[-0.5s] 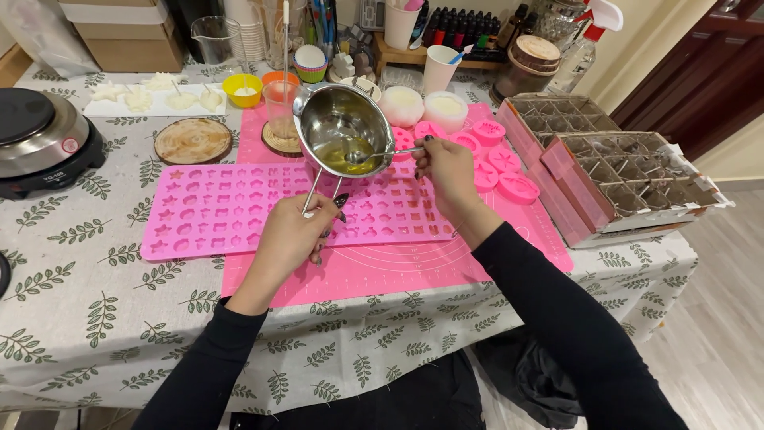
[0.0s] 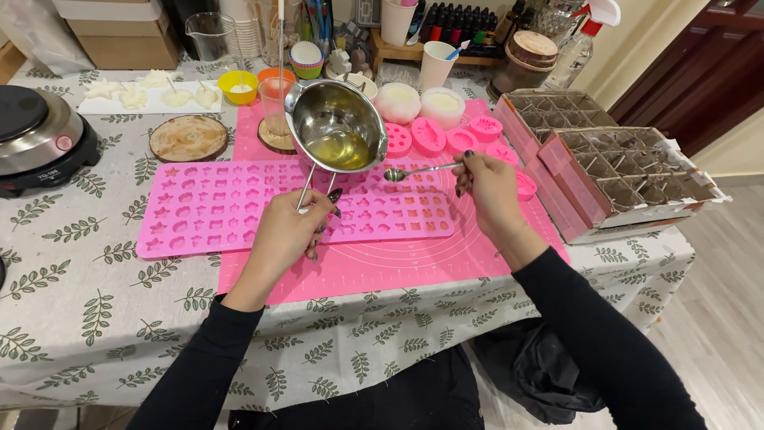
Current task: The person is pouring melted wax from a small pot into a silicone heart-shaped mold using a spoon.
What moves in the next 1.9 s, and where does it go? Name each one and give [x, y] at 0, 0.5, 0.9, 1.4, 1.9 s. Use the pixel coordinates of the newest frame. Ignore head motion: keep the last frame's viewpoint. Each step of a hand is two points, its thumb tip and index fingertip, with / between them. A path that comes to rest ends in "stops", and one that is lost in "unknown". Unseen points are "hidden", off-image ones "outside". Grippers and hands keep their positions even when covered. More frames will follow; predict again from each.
small metal spoon: [425, 170] [429, 176] [405, 148] [387, 155] [427, 181]
right hand: [470, 156]/[456, 160] [470, 165]/[457, 169] [450, 139]/[436, 142] [430, 141]/[416, 146] [471, 168]/[458, 173]

